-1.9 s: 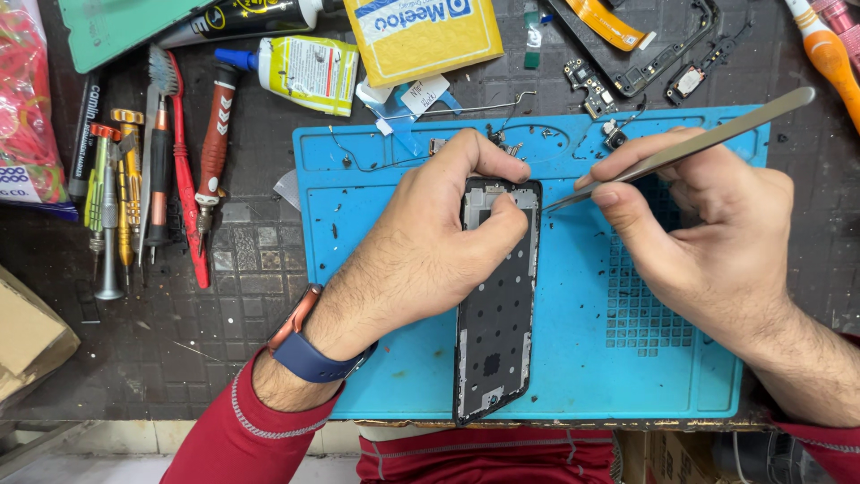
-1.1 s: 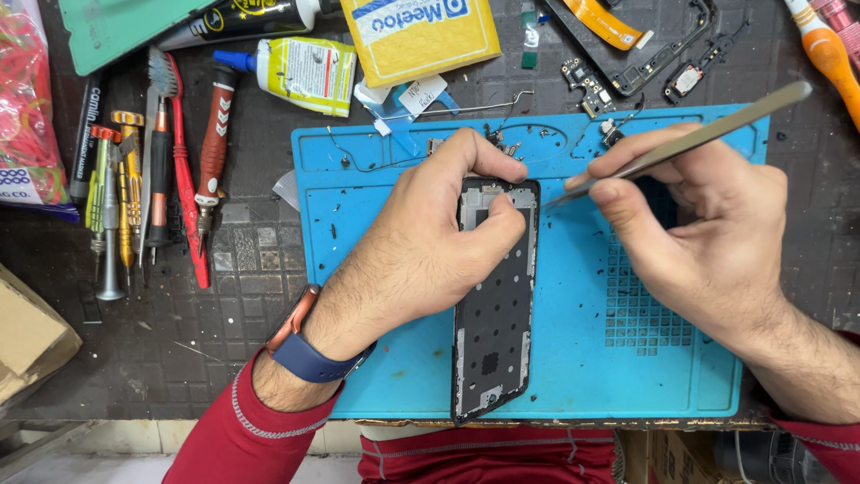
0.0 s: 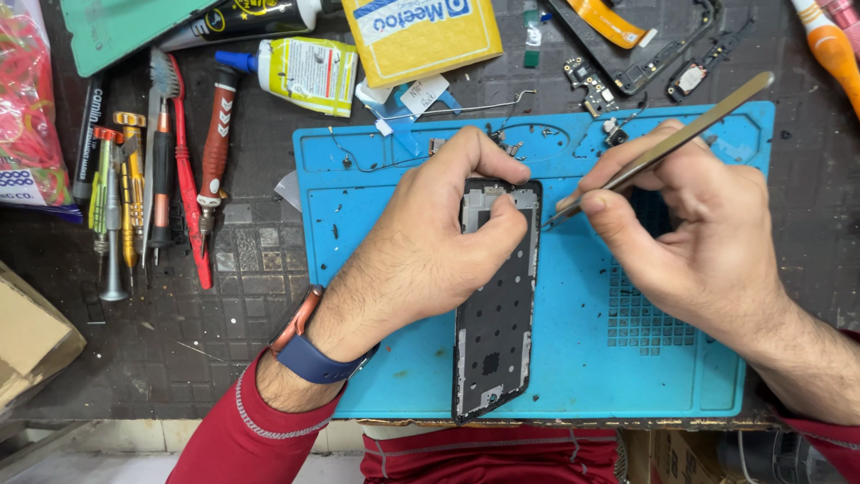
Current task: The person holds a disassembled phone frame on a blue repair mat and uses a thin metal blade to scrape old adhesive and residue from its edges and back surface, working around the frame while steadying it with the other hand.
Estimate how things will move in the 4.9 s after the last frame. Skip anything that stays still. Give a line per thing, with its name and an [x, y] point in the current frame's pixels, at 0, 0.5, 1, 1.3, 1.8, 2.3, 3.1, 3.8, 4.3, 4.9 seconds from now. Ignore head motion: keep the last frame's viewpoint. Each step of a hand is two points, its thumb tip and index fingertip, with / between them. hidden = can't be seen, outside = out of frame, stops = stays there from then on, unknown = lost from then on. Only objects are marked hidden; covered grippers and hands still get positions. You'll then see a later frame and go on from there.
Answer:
black phone frame: [496, 301] [496, 301] [495, 300] [496, 300] [492, 299] [494, 300] [494, 316] [506, 297] [517, 309] [504, 313]
thin metal scraping tool (tweezers): [658, 151] [659, 146] [654, 155] [644, 164] [641, 163] [603, 257] [569, 335] [696, 202] [658, 198] [652, 288]
left hand: [513, 205]/[511, 174] [511, 208]/[509, 177] [509, 208]/[507, 177] [511, 208]/[509, 177] [510, 209]/[508, 174] [503, 191]/[508, 170] [515, 204]/[526, 186] [504, 184]/[521, 164] [538, 205]/[521, 203] [498, 225]/[473, 212]
right hand: [594, 201]/[597, 179] [591, 196]/[596, 171] [590, 207]/[599, 182] [584, 217]/[592, 207] [580, 221]/[585, 205] [587, 237]/[571, 211] [588, 302]/[548, 290] [653, 245]/[642, 239] [620, 223]/[602, 206] [563, 271]/[600, 249]

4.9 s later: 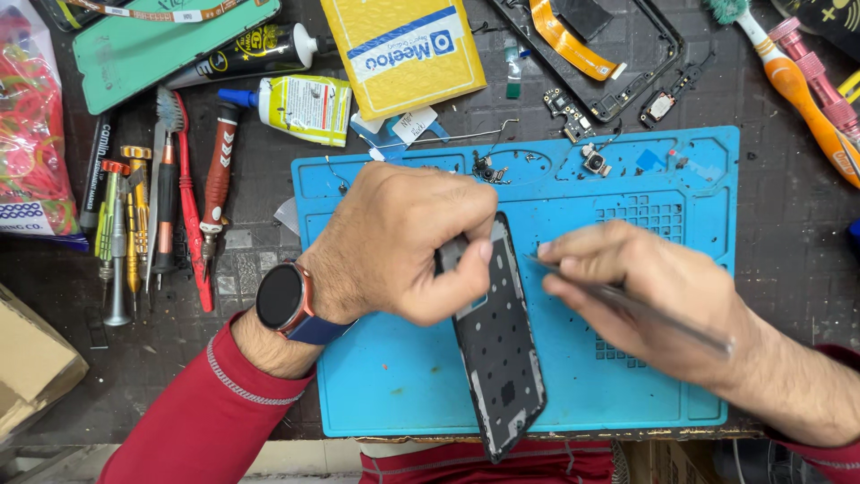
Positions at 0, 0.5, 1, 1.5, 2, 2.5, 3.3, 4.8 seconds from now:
thin metal scraping tool (tweezers): [629, 304] [618, 398] [597, 402] [597, 403] [588, 405] [587, 405] [578, 397] [576, 391]
left hand: [484, 249]/[461, 237] [501, 255]/[482, 213] [496, 250]/[473, 225] [496, 249]/[471, 227] [496, 249]/[471, 227] [498, 249]/[472, 226] [496, 247]/[471, 225] [493, 243]/[471, 229]
right hand: [547, 289]/[579, 269] [555, 348]/[586, 341] [542, 347]/[580, 356] [541, 351]/[582, 358] [539, 346]/[575, 366] [540, 343]/[574, 367] [534, 332]/[563, 353] [530, 325]/[556, 343]

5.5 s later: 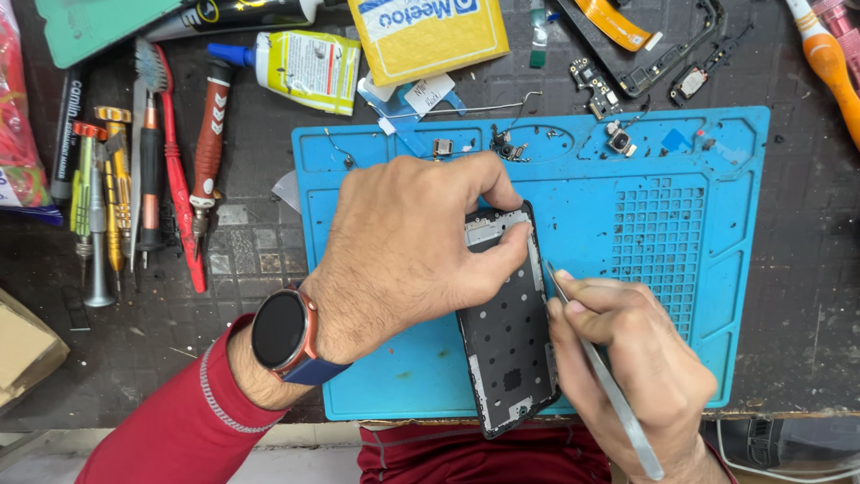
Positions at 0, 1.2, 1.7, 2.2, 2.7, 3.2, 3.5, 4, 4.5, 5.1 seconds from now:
thin metal scraping tool (tweezers): [602, 371] [618, 362] [598, 351] [603, 348] [598, 340] [621, 340] [613, 299] [639, 266] [730, 200] [588, 239]
left hand: [519, 229]/[494, 212] [519, 227]/[494, 208] [518, 230]/[496, 210] [519, 233]/[496, 213] [516, 231]/[494, 211] [512, 224]/[496, 209] [514, 224]/[498, 213] [517, 224]/[498, 210] [525, 227]/[513, 195] [521, 226]/[509, 206]
right hand: [555, 304]/[585, 320] [554, 293]/[588, 306] [549, 287]/[579, 299] [548, 285]/[579, 296] [545, 283]/[568, 280] [558, 289]/[580, 287] [552, 254]/[576, 251] [558, 236]/[596, 236] [646, 186]/[642, 196] [568, 235]/[565, 214]

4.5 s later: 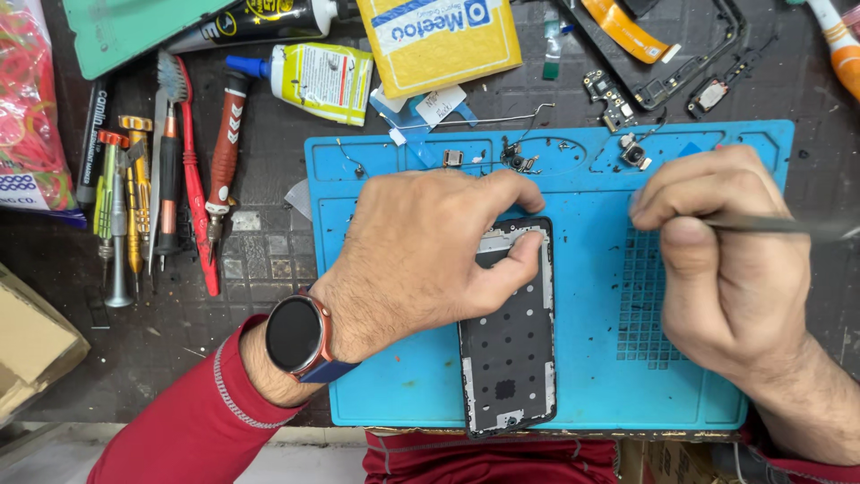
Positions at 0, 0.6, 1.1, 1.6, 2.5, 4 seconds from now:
thin metal scraping tool (tweezers): [746, 223] [598, 256] [597, 268] [598, 273] [599, 286] [610, 303]
right hand: [658, 206]/[654, 215] [578, 251]/[574, 230] [582, 265]/[576, 255] [599, 267]/[574, 257] [569, 277]/[569, 257] [576, 296]/[578, 282]

